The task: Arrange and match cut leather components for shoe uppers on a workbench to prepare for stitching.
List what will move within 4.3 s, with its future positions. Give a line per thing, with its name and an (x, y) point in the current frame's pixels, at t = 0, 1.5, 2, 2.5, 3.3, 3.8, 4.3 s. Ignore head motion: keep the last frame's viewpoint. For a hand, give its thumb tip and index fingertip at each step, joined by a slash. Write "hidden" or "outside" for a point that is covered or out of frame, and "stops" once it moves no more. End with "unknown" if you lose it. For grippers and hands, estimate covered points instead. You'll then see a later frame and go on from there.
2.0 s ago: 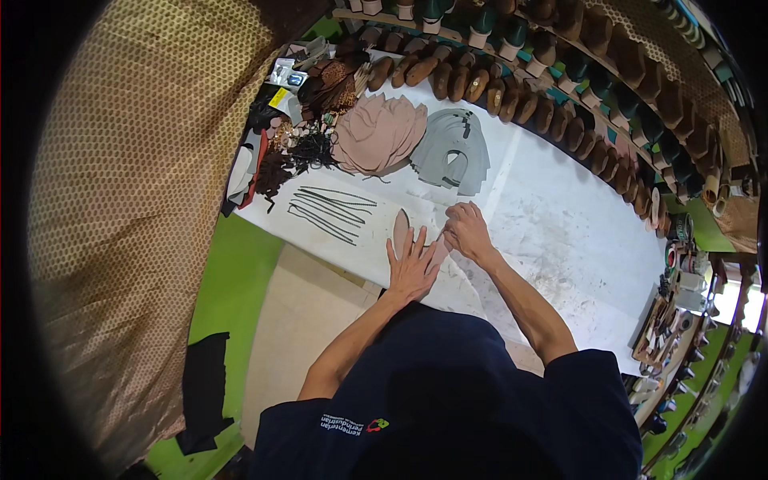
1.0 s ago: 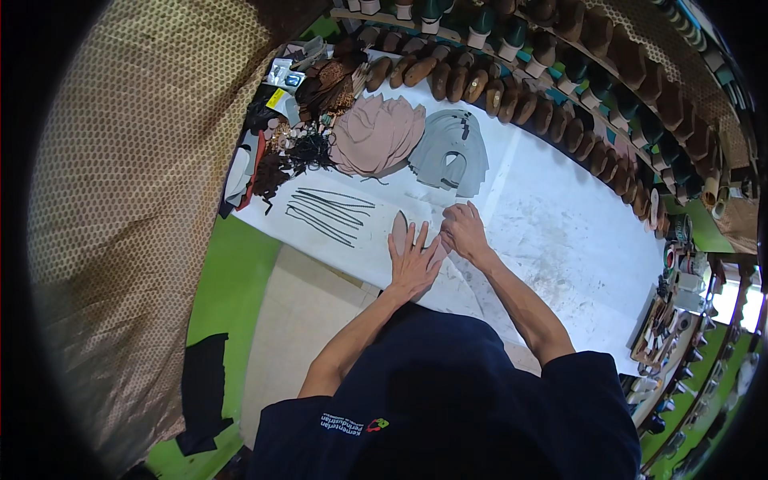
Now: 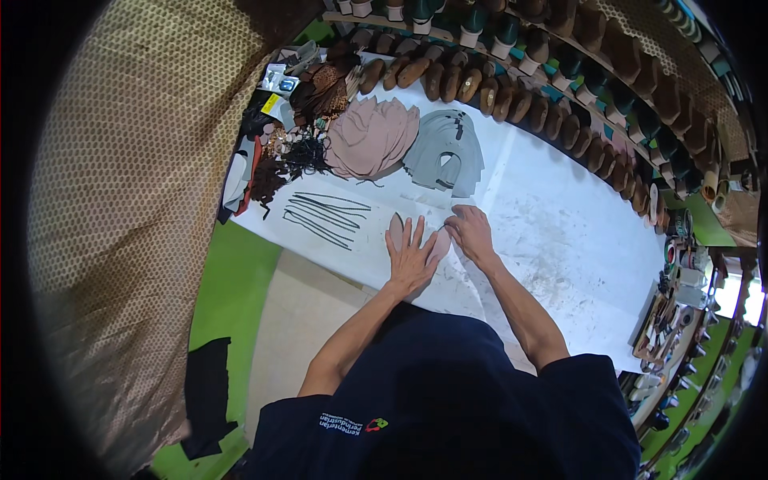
right hand: (448, 227)/(448, 221) (449, 228)/(448, 222) (451, 228)/(450, 221) (450, 226)/(450, 222) (449, 224)/(450, 219) (458, 233)/(456, 218) (440, 254)/(438, 231)

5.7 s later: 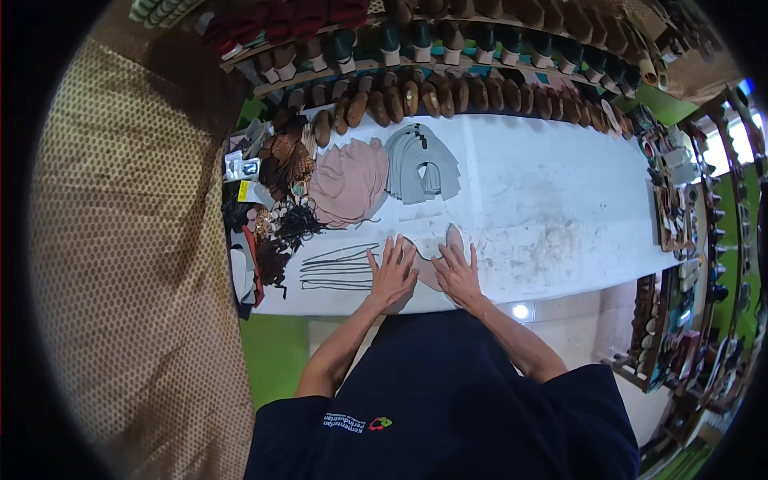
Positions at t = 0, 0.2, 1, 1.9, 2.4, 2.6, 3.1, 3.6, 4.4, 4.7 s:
pink U-shaped leather shoe upper: (428, 272) (420, 270) (417, 269) (417, 269) (417, 269) (417, 269) (417, 269) (417, 269) (434, 274) (453, 271)
left hand: (416, 272)/(413, 245) (415, 271)/(412, 243) (417, 271)/(406, 237) (416, 274)/(409, 238) (415, 274)/(411, 241) (417, 274)/(410, 242) (418, 276)/(417, 246) (420, 277)/(415, 249) (411, 262)/(404, 265) (426, 258)/(419, 258)
right hand: (439, 273)/(433, 258) (431, 278)/(427, 261) (416, 248)/(419, 247) (421, 249)/(424, 247) (414, 243)/(418, 245) (415, 242)/(420, 244) (447, 272)/(449, 252) (453, 263)/(462, 249) (459, 255)/(464, 255) (477, 256)/(481, 256)

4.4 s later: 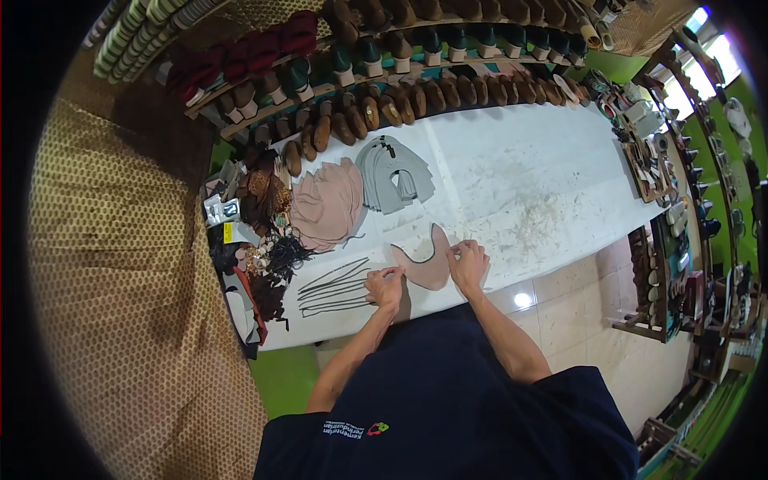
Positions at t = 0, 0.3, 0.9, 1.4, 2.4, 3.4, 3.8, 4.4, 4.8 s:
pink U-shaped leather shoe upper: (427, 272) (446, 265) (571, 264) (617, 242) (613, 166) (593, 130) stops
left hand: (404, 269)/(398, 274) (418, 262)/(410, 264) (527, 251)/(519, 251) (576, 233)/(567, 232) (583, 168)/(577, 168) (570, 129)/(558, 126) (569, 155)/(552, 140) (503, 265)/(479, 263) (466, 329)/(437, 332)
right hand: (448, 252)/(454, 251) (466, 249)/(469, 247) (570, 250)/(571, 248) (615, 233)/(615, 231) (616, 162)/(616, 161) (598, 128)/(599, 123) (590, 142)/(590, 135) (537, 203)/(533, 196) (486, 249)/(482, 241)

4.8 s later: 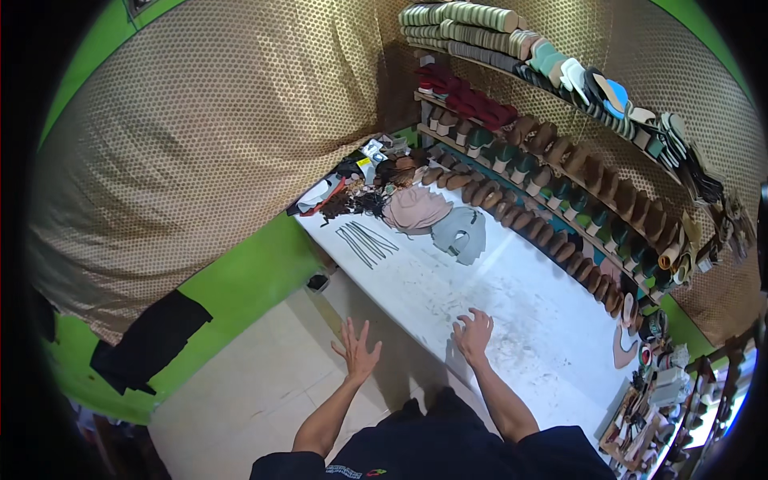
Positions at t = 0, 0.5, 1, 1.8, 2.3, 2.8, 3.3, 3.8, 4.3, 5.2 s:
pink U-shaped leather shoe upper: hidden hidden hidden (410, 193) (405, 198) (412, 160) (419, 172) (433, 167) (439, 201) (405, 257)
left hand: (386, 347)/(373, 322) (362, 306)/(352, 283) (368, 266)/(365, 244) (411, 238)/(407, 224) (408, 248)/(411, 227) (408, 252)/(418, 226) (390, 234)/(399, 224) (409, 234)/(417, 227) (384, 233)/(389, 229) (351, 224)/(353, 220)
right hand: (457, 325)/(460, 319) (422, 251)/(424, 246) (413, 230)/(413, 227) (413, 206)/(416, 205) (416, 218)/(418, 217) (436, 171)/(440, 170) (451, 195)/(456, 193) (462, 172)/(469, 173) (446, 242)/(448, 236) (403, 256)/(406, 256)

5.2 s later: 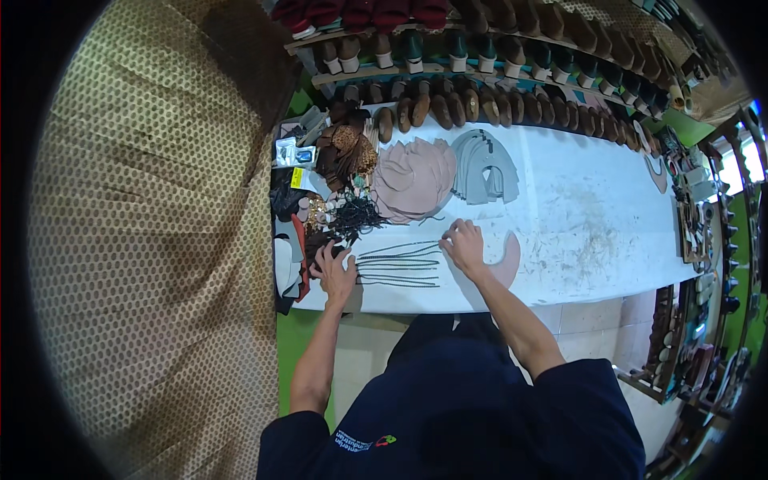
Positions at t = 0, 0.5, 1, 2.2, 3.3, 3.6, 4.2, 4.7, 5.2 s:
thin black trim strip: (400, 246) (408, 244) (458, 250) (499, 273) (497, 267) (498, 267) (492, 262) stops
left hand: (353, 259)/(349, 251) (397, 252)/(392, 233) (429, 261)/(425, 258) (451, 257)/(452, 249) (448, 265)/(457, 250) (448, 263)/(462, 245) (451, 263)/(465, 244) (452, 264)/(467, 246) (454, 266)/(471, 249)
right hand: (443, 242)/(446, 239) (430, 240)/(435, 232) (482, 252)/(487, 247) (475, 267)/(477, 264) (467, 247)/(470, 245) (468, 246)/(471, 244) (484, 259)/(485, 256) stops

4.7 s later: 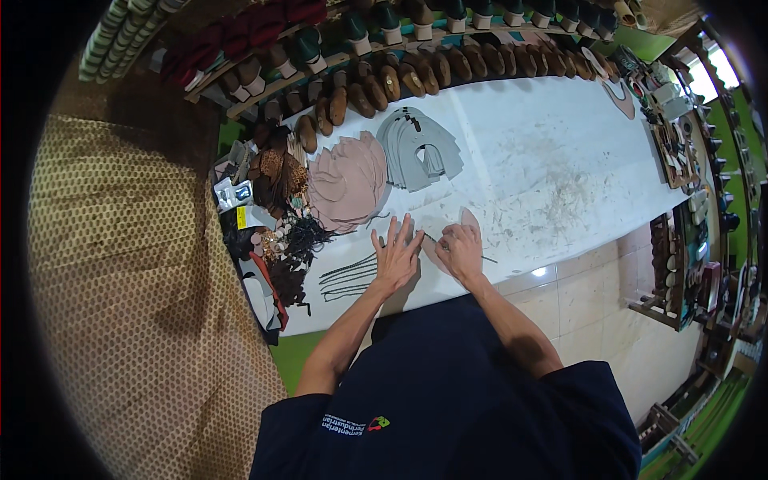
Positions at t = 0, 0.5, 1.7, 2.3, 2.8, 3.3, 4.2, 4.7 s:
left hand: (413, 255)/(423, 232) (415, 257)/(427, 235) (432, 261)/(434, 240) stops
right hand: (439, 246)/(444, 244) (440, 246)/(443, 245) (460, 259)/(465, 255) (455, 264)/(459, 262) (459, 260)/(464, 259) (462, 254)/(466, 254) (462, 252)/(467, 251) (462, 247)/(466, 244)

